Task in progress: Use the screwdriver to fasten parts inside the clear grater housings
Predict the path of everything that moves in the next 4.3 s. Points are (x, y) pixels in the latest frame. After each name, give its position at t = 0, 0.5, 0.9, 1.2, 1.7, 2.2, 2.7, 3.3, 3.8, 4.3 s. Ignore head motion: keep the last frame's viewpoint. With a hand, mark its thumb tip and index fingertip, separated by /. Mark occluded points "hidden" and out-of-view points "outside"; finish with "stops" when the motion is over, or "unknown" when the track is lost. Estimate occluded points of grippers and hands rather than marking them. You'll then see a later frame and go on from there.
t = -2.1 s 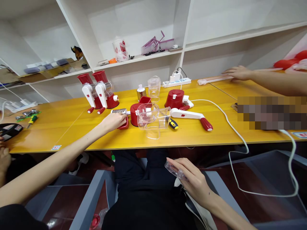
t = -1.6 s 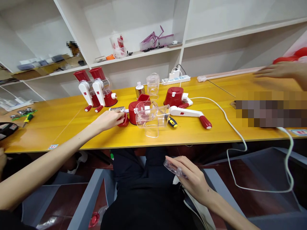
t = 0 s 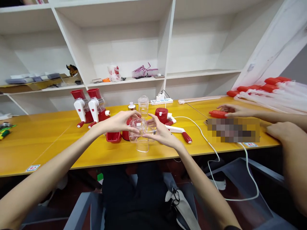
clear round plastic cap: (137, 125) (138, 124) (139, 124) (140, 124) (139, 128) (142, 129) (146, 127) (144, 126) (142, 122) (140, 118)
clear grater housing: (142, 135) (142, 135) (142, 135) (141, 135) (144, 137) (145, 136) (146, 134) (147, 133) (143, 129) (141, 125)
left hand: (139, 132)/(142, 119) (142, 126)/(145, 116) (147, 124)/(133, 122) (146, 127)/(140, 122) (140, 131)/(140, 118) (139, 137)/(141, 130) (117, 143)/(110, 128) (119, 143)/(114, 131) (117, 142)/(113, 130) (118, 142)/(113, 128)
right hand: (141, 136)/(146, 113) (141, 135)/(144, 115) (140, 134)/(145, 114) (140, 134)/(145, 114) (145, 137)/(145, 118) (144, 137)/(145, 129) (144, 134)/(148, 127) (140, 141)/(146, 123) (138, 135)/(143, 119) (136, 129)/(139, 116)

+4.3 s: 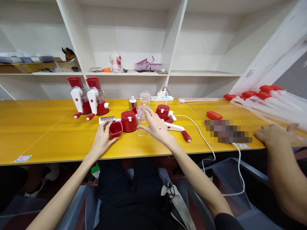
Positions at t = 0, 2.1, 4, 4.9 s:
clear grater housing: (143, 119) (143, 112) stops
assembled red and white rotary grater: (96, 97) (96, 97) (102, 111) (216, 92)
right hand: (138, 124)/(142, 111) (145, 124)/(150, 116) (139, 146)/(149, 111) (231, 103)/(196, 99)

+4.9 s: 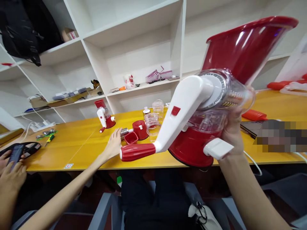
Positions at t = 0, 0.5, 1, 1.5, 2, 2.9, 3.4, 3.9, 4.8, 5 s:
clear grater housing: (152, 123) (152, 123) (152, 123) (156, 118) (150, 118) hidden hidden (149, 117) (158, 112) (160, 111)
assembled red and white rotary grater: (218, 96) (227, 91) (242, 82) (246, 83) (236, 86) (170, 117) (145, 134) (138, 133) stops
right hand: (236, 106)/(201, 105) (247, 99)/(213, 99) (275, 96)/(235, 87) (277, 96)/(242, 75) (261, 97)/(228, 88) (178, 121)/(179, 111) (155, 133)/(156, 124) (157, 126)/(158, 120) (152, 125)/(155, 121) (154, 125)/(157, 121)

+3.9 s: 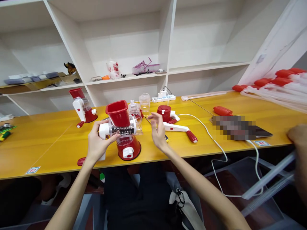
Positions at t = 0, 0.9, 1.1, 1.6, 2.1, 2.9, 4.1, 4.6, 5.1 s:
clear grater housing: (135, 111) (144, 107) (146, 106) (150, 100) stops
assembled red and white rotary grater: (123, 130) (125, 130) (125, 131) (125, 131) (126, 131) (132, 131) (139, 128) (138, 126) (137, 124)
left hand: (121, 133)/(109, 124) (123, 134)/(112, 123) (122, 134)/(112, 123) (123, 134)/(112, 123) (122, 135)/(111, 123) (119, 149)/(116, 152) (151, 163)/(141, 171) unknown
right hand: (144, 121)/(145, 115) (138, 120)/(141, 116) (140, 120)/(143, 116) (146, 121)/(149, 116) (146, 117)/(150, 113) (141, 127)/(139, 124) (149, 118)/(147, 117) (152, 117)/(148, 119) (148, 124)/(150, 111)

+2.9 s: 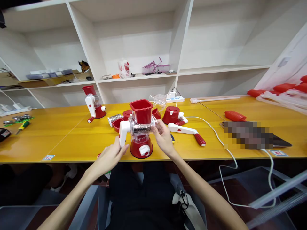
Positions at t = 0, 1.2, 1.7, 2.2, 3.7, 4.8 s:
assembled red and white rotary grater: (141, 128) (149, 126) (147, 124) (147, 122) (147, 125) (151, 126)
left hand: (129, 145)/(125, 148) (159, 161)/(148, 167) unknown
right hand: (151, 125)/(148, 123) (159, 118)/(157, 116) (161, 117)/(157, 118) (158, 123)/(160, 110) (153, 124)/(159, 111) (157, 128)/(159, 112)

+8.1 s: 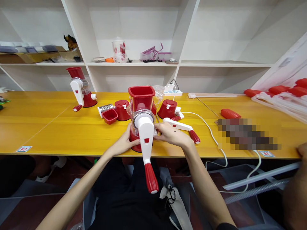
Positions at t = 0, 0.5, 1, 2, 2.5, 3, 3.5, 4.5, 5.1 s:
right hand: (150, 138)/(152, 134) (150, 137)/(152, 132) (151, 136)/(153, 133) (151, 136)/(154, 132) (149, 134)/(150, 128) (149, 134)/(149, 128) (149, 135)/(150, 129) (151, 136)/(152, 131) (151, 135)/(153, 134)

